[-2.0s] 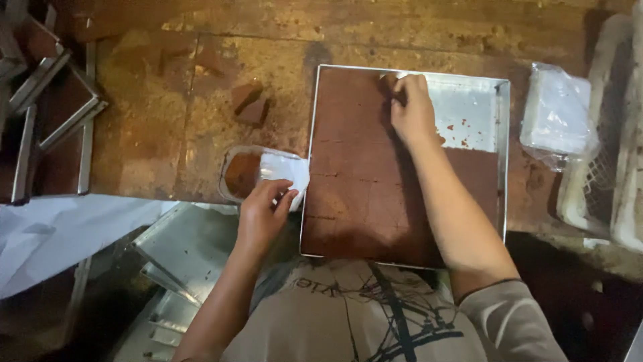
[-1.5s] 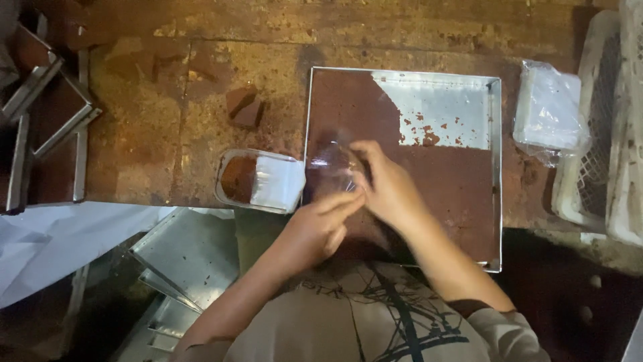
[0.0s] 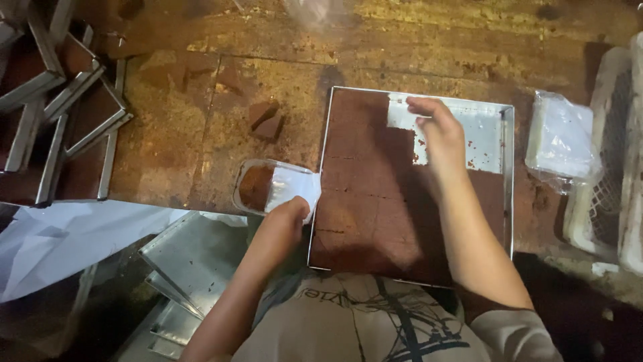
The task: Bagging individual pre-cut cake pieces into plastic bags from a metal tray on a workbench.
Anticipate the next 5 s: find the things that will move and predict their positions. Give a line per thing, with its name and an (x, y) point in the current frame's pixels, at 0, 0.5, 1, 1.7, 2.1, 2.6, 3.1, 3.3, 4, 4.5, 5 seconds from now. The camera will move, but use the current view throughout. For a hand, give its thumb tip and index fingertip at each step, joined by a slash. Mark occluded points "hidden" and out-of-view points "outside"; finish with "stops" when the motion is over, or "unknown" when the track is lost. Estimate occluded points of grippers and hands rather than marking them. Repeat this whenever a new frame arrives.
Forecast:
brown cake piece: (404, 141) (405, 144) (349, 204) hidden hidden hidden hidden hidden hidden hidden hidden
brown cake piece: (394, 154) (394, 154) (394, 154) (391, 145) (347, 186) (351, 155) hidden hidden hidden hidden hidden
brown cake piece: hidden hidden (371, 138) (371, 138) (371, 138) (364, 132) (359, 127) (315, 189) (271, 47) hidden hidden
brown cake piece: hidden hidden (362, 149) (362, 149) (362, 149) (362, 149) (362, 149) (362, 149) (362, 149) (382, 139) (384, 187)
clear plastic bag: (295, 189) (298, 187) (347, 194) hidden hidden hidden hidden hidden hidden hidden hidden
clear plastic bag: hidden hidden (294, 192) (294, 187) (303, 190) (345, 163) hidden hidden hidden hidden hidden
clear plastic bag: hidden hidden hidden hidden hidden hidden (294, 190) (302, 192) (274, 42) hidden hidden
clear plastic bag: hidden hidden hidden hidden hidden hidden hidden hidden (334, 192) (354, 166) (359, 178)
left hand: (302, 217)/(303, 215) (306, 206)/(308, 199) (358, 234)/(376, 221) (307, 210)/(310, 206) (318, 212)/(328, 176) (322, 204)/(320, 190) (299, 210)/(302, 204) (296, 212)/(308, 178) (370, 246)/(356, 207) (363, 198)/(373, 187) (354, 199)/(370, 170)
right hand: (418, 123)/(407, 105) (406, 151)/(424, 127) (349, 216)/(343, 202) (379, 154)/(383, 138) (363, 201)/(350, 180) (386, 173)/(369, 142) (361, 142)/(368, 136) (332, 200)/(318, 190) (385, 115)/(379, 101) (375, 137)/(389, 115) (401, 204)/(403, 185)

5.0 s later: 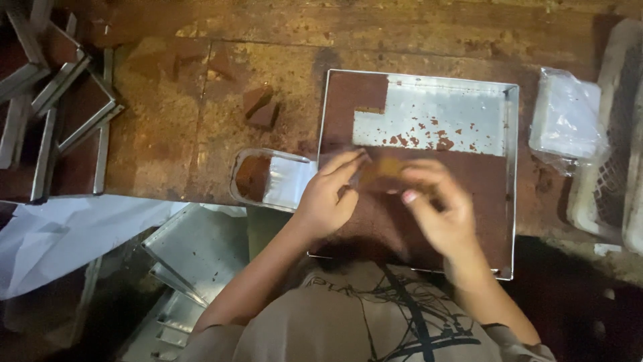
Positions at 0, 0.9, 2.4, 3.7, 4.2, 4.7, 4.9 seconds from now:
brown cake piece: (382, 174) (361, 201) hidden hidden hidden hidden hidden
brown cake piece: (344, 122) (344, 122) (347, 123) (332, 81) hidden hidden hidden
brown cake piece: (334, 134) (334, 134) (334, 134) (334, 134) (339, 127) (362, 197) hidden
clear plastic bag: (357, 166) (359, 197) hidden hidden hidden hidden hidden
clear plastic bag: hidden (291, 184) (292, 178) (329, 68) hidden hidden hidden
clear plastic bag: hidden hidden hidden (292, 180) (293, 178) (364, 200) outside
left hand: (351, 187)/(367, 157) (342, 208)/(369, 181) (312, 199)/(305, 194) (311, 203)/(304, 183) (303, 200)/(309, 188) (337, 214)/(357, 204) (309, 206)/(311, 201)
right hand: (400, 191)/(402, 171) (367, 212)/(361, 197) (333, 132)/(352, 122) (371, 131)/(359, 93) (332, 137)/(336, 106) (374, 190)/(354, 185) (395, 111)/(404, 87)

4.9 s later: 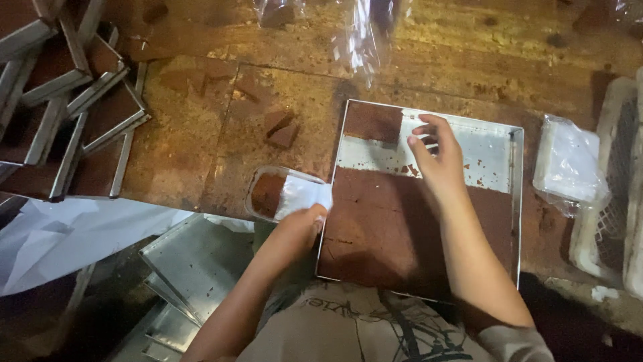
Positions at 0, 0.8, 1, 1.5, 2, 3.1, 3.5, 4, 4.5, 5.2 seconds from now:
brown cake piece: (391, 119) (390, 210) (410, 188) (367, 206) hidden hidden hidden hidden hidden hidden
brown cake piece: (381, 130) (375, 219) (372, 222) (373, 226) (373, 231) hidden hidden hidden hidden hidden
brown cake piece: (363, 115) (363, 115) (363, 115) (363, 115) (363, 115) (362, 113) (377, 183) (387, 205) (384, 203) hidden
brown cake piece: (354, 126) (354, 126) (354, 126) (354, 126) (354, 126) (355, 119) (368, 186) (390, 239) (390, 239) (376, 234)
clear plastic bag: (305, 196) (308, 194) (317, 200) (364, 200) hidden hidden hidden hidden hidden hidden
clear plastic bag: hidden hidden hidden hidden hidden (305, 194) (305, 194) (309, 195) (321, 202) hidden
left hand: (319, 223)/(321, 219) (328, 213)/(333, 208) (327, 217)/(342, 200) (360, 254)/(387, 243) (316, 218)/(320, 213) (315, 222)/(321, 216) (313, 222)/(318, 219) (318, 225)/(332, 200) (330, 230)/(342, 196) (323, 220)/(318, 220)
right hand: (411, 139)/(421, 118) (394, 238)/(406, 223) (413, 204)/(417, 193) (394, 224)/(386, 207) (375, 239)/(375, 203) (359, 134)/(372, 119) (402, 198)/(396, 182) (389, 224)/(387, 222) (387, 211)/(385, 202) (379, 252)/(357, 233)

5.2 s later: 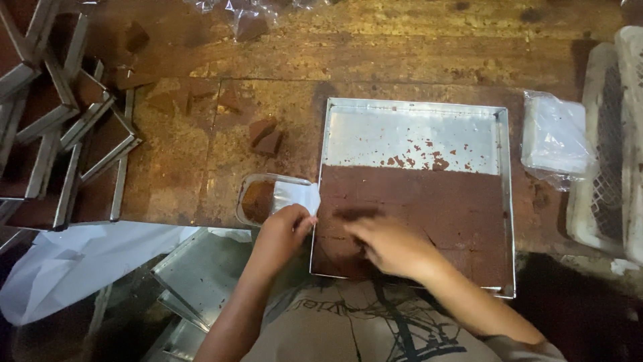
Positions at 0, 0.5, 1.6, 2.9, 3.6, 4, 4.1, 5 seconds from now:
brown cake piece: (360, 229) (336, 215) hidden hidden hidden hidden hidden hidden
brown cake piece: (357, 192) (357, 192) hidden (347, 199) (345, 207) hidden hidden hidden
brown cake piece: (339, 179) (339, 179) (339, 179) (339, 179) (339, 179) (336, 178) (334, 177) (316, 48)
clear plastic bag: (296, 199) (314, 206) hidden hidden hidden hidden hidden hidden
clear plastic bag: hidden hidden hidden (295, 195) (343, 207) hidden hidden hidden
clear plastic bag: hidden hidden hidden hidden (291, 204) (295, 200) (294, 200) (310, 59)
left hand: (313, 221)/(308, 222) (323, 228)/(335, 196) (307, 213)/(317, 200) (314, 221)/(319, 213) (340, 245)/(361, 228) (316, 224)/(306, 223) (308, 223)/(312, 224) (300, 223)/(306, 230)
right hand: (369, 248)/(346, 231) (360, 230)/(341, 217) (359, 201)/(361, 177) (351, 211)/(348, 194) (360, 221)/(338, 201) (329, 175)/(341, 156) (327, 189)/(340, 170) (357, 154)/(354, 124)

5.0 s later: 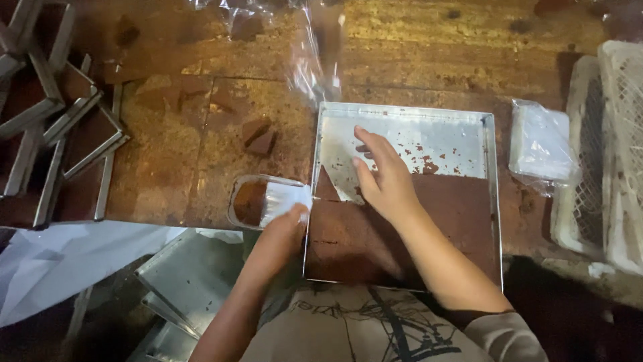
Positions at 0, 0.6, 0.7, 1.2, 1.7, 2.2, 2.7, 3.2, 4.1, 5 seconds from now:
brown cake piece: (325, 188) (320, 202) (318, 214) hidden hidden hidden hidden hidden hidden hidden
brown cake piece: hidden hidden hidden (354, 217) (354, 217) (346, 214) (340, 160) hidden hidden hidden
brown cake piece: hidden hidden hidden (324, 222) (324, 222) (324, 222) (324, 222) (324, 222) (324, 222) (328, 207)
clear plastic bag: hidden hidden hidden (291, 204) (291, 204) (295, 204) (342, 165) hidden hidden hidden
clear plastic bag: hidden hidden hidden hidden hidden hidden (289, 204) (293, 205) (247, 54) hidden
left hand: (297, 227)/(302, 235) (296, 220)/(306, 191) (304, 218)/(315, 193) (299, 229)/(298, 227) (311, 226)/(314, 219) (302, 228)/(313, 201) (311, 223)/(306, 210) (299, 215)/(297, 210) (304, 224)/(296, 229) (311, 216)/(319, 188)
right hand: (357, 160)/(355, 131) (337, 212)/(326, 194) (334, 228)/(314, 209) (361, 196)/(364, 163) (350, 230)/(359, 200) (360, 228)/(352, 215) (374, 199)/(360, 163) (344, 247)/(346, 230) (350, 192)/(348, 164) (355, 234)/(331, 206)

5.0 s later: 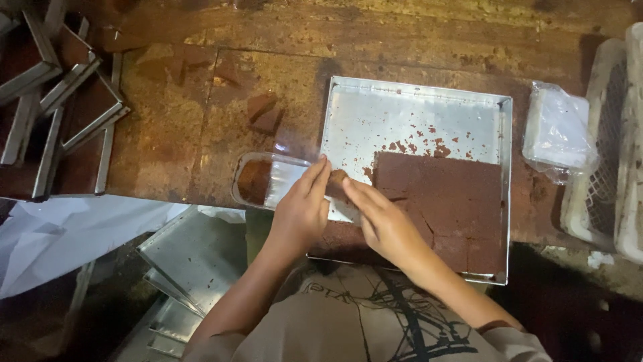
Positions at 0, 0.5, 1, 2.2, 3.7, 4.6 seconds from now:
brown cake piece: (337, 184) (385, 221) hidden hidden hidden hidden
brown cake piece: (345, 249) (345, 249) (345, 249) hidden (355, 188) hidden
clear plastic bag: (303, 179) (384, 223) hidden hidden hidden hidden
left hand: (318, 194)/(328, 164) (318, 193)/(322, 185) (304, 194)/(302, 189) (312, 195)/(314, 190) (306, 200)/(318, 178) (310, 200)/(312, 197)
right hand: (363, 213)/(341, 183) (396, 220)/(362, 211) (376, 246)/(379, 227) (361, 257)/(362, 240) (366, 199)/(358, 178) (332, 236)/(342, 204)

